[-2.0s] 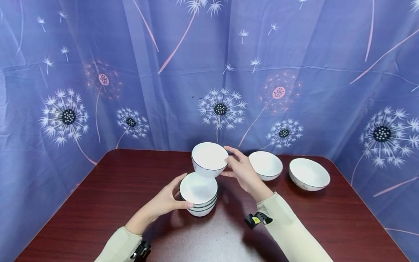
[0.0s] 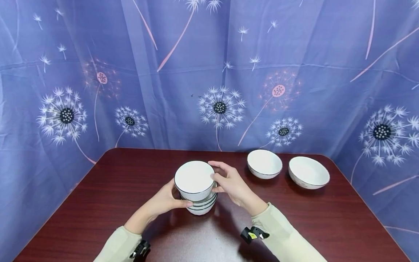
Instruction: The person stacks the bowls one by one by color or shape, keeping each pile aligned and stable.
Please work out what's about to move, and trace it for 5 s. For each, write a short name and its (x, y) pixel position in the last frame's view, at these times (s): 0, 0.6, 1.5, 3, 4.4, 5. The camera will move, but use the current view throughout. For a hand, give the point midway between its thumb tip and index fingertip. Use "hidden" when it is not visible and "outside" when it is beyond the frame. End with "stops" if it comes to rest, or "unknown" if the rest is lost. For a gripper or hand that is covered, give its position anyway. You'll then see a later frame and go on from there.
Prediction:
left hand: (193, 188) (192, 187) (193, 188) (191, 176) (248, 151) (254, 153)
right hand: (212, 170) (211, 170) (213, 174) (231, 170) (301, 165) (325, 164)

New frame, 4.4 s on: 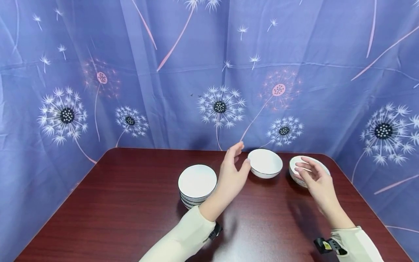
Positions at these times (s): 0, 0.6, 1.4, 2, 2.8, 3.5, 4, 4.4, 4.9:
shallow white bowl: (265, 163) (265, 163) (265, 163) (265, 163) (263, 166) (264, 170) (265, 177) (265, 183) (262, 189)
left hand: (248, 150) (254, 152) (252, 162) (254, 164) (251, 166) (251, 170) (250, 177) (249, 182) (246, 188)
right hand: (301, 164) (326, 163) (329, 175) (327, 179) stops

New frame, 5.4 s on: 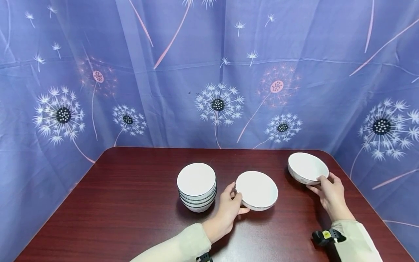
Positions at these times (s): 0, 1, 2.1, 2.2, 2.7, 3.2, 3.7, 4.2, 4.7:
wide white bowl with floral pattern: (308, 168) (308, 169) (303, 165) (301, 165) (294, 162) (286, 160) (279, 162) (272, 164) (263, 171)
right hand: (326, 176) (327, 176) (322, 171) (320, 170) (313, 164) (305, 162) (299, 163) (293, 164) (284, 169)

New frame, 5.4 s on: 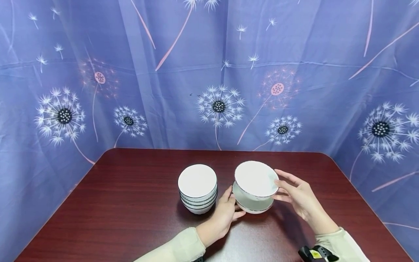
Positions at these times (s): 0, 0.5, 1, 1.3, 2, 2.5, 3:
wide white bowl with floral pattern: (257, 180) (253, 184) (253, 186) (253, 186) (253, 188) stops
left hand: (235, 191) (234, 192) (235, 192) (235, 192) (239, 194) (243, 193) (243, 195)

